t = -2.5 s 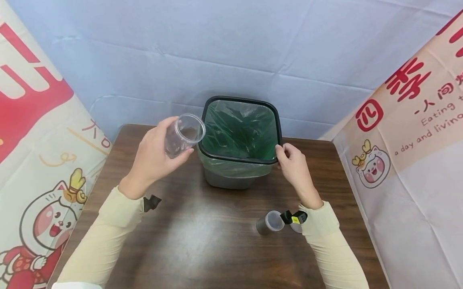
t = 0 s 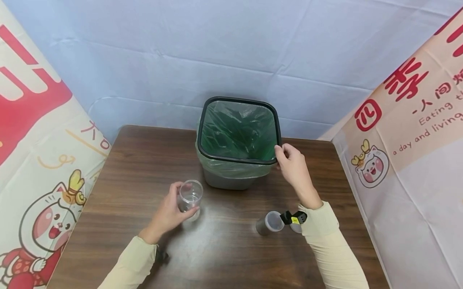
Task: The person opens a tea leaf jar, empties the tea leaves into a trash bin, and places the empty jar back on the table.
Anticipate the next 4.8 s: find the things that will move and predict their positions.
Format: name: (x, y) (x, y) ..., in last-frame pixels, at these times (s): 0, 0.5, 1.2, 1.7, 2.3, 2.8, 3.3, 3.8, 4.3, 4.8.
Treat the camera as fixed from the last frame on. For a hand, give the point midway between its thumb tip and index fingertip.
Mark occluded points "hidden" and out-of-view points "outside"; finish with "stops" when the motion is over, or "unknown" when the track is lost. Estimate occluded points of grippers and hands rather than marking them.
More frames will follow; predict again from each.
left hand: (197, 197) (198, 200) (198, 202) (198, 204) (198, 204) (198, 203) (198, 200) (185, 190) (183, 184) (185, 181)
right hand: (283, 153) (283, 153) (283, 153) (283, 153) (283, 153) (283, 153) (287, 157) (286, 178) (279, 205) (274, 218)

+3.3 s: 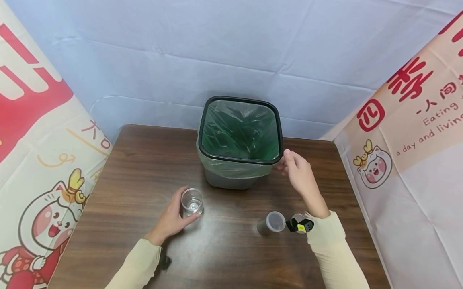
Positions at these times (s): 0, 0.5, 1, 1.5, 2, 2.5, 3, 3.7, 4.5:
lidded clear jar of tea leaves: (271, 224) (271, 224) (271, 224) (271, 224) (271, 222) (274, 214) (276, 206) (272, 196) (252, 194)
left hand: (199, 200) (186, 190) (183, 184) (186, 181) (183, 182) (183, 181) (191, 184) (214, 190) (240, 196)
right hand: (288, 158) (288, 178) (280, 206) (275, 219) (273, 220) (278, 209) (282, 198) (278, 189) (260, 188)

